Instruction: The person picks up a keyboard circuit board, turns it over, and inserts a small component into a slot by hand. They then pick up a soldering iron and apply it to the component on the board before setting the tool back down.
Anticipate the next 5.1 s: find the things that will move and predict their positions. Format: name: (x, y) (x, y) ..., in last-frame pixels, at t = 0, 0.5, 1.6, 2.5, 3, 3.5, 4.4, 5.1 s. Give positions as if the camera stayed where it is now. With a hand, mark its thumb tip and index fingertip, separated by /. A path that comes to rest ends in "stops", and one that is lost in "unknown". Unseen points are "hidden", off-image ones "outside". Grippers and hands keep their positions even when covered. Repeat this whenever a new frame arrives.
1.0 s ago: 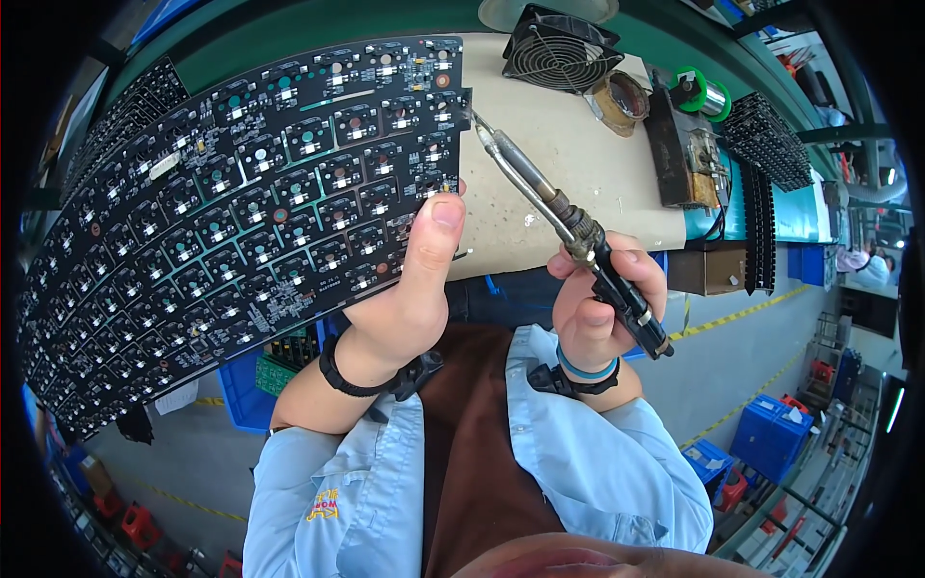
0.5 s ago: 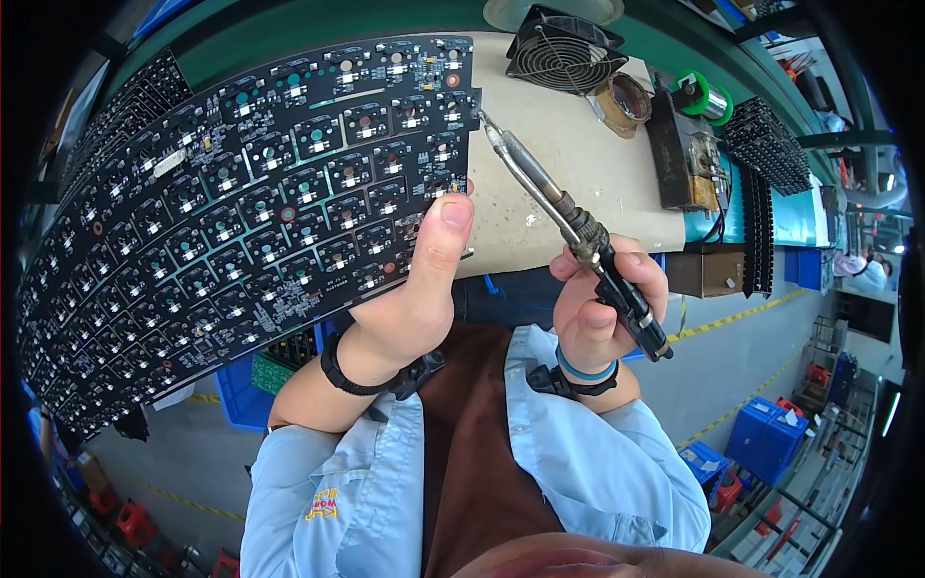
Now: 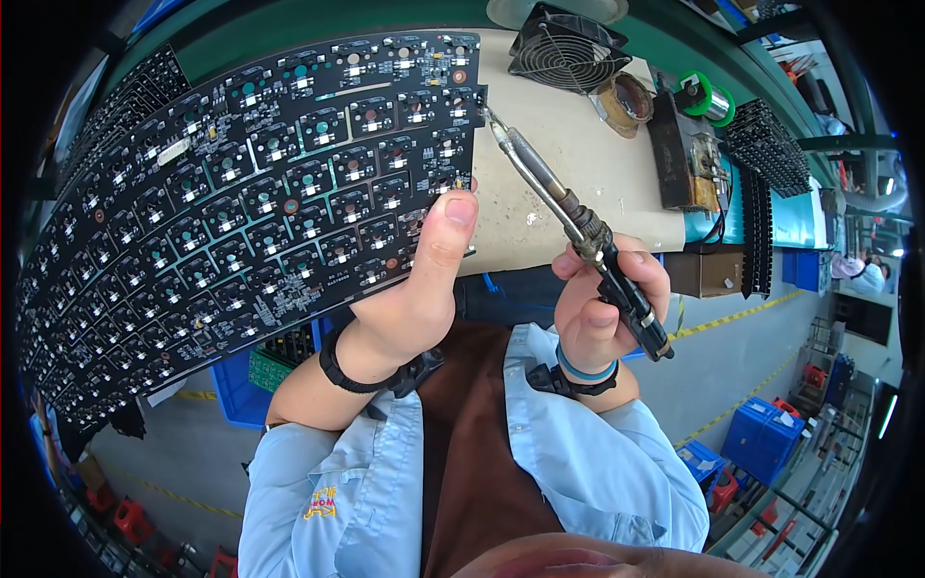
black keyboard circuit board: (225, 221) (222, 220) (230, 234) (236, 244) (239, 242) (242, 255) hidden (246, 256)
soldering iron with black handle: (587, 233) (585, 235) (643, 224) (583, 238) (582, 233) (577, 237) (584, 240) (582, 232)
right hand: (595, 335)/(629, 251) (594, 329)/(624, 256) (639, 284)/(668, 226) (571, 322)/(613, 251) (572, 327)/(614, 250) (568, 328)/(611, 255) (573, 332)/(618, 256) (585, 325)/(619, 252)

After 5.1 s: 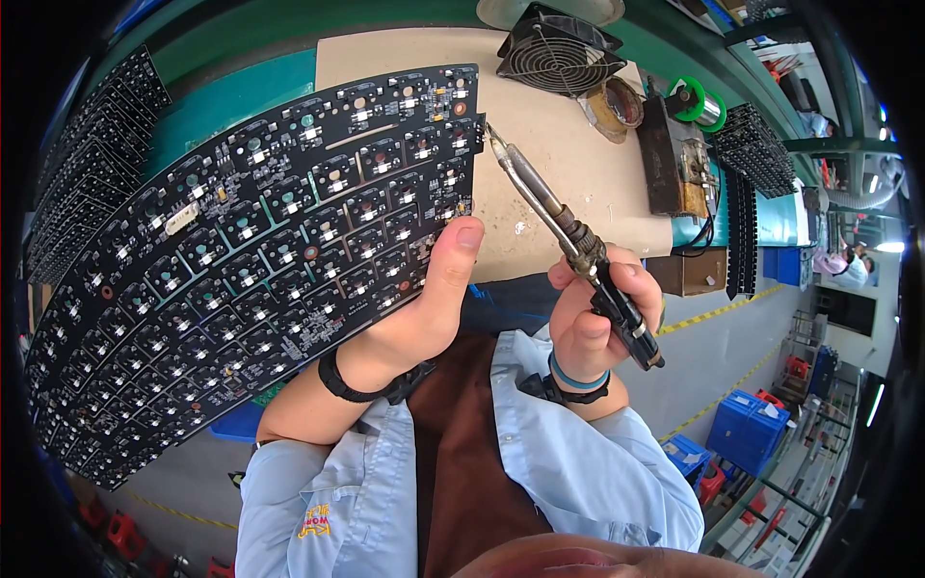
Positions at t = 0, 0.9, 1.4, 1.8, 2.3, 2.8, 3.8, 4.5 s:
black keyboard circuit board: (236, 279) (236, 279) (234, 282) (227, 279) (229, 276) (177, 295) (181, 292) (164, 327)
soldering iron with black handle: (584, 249) (586, 253) (584, 254) (586, 254) (596, 249) (661, 164) (636, 124) (636, 124)
left hand: (469, 236)/(447, 187) (475, 236)/(462, 200) (470, 229)/(460, 195) (467, 225)/(452, 190) (454, 224)/(438, 188) (374, 224)/(347, 189) (396, 304)/(346, 195) (347, 397)/(283, 225)
right hand: (586, 340)/(618, 266) (584, 351)/(622, 271) (579, 345)/(619, 270) (580, 347)/(617, 270) (589, 325)/(621, 258) (650, 180)/(660, 163) (626, 160)/(603, 130) (579, 181)/(563, 154)

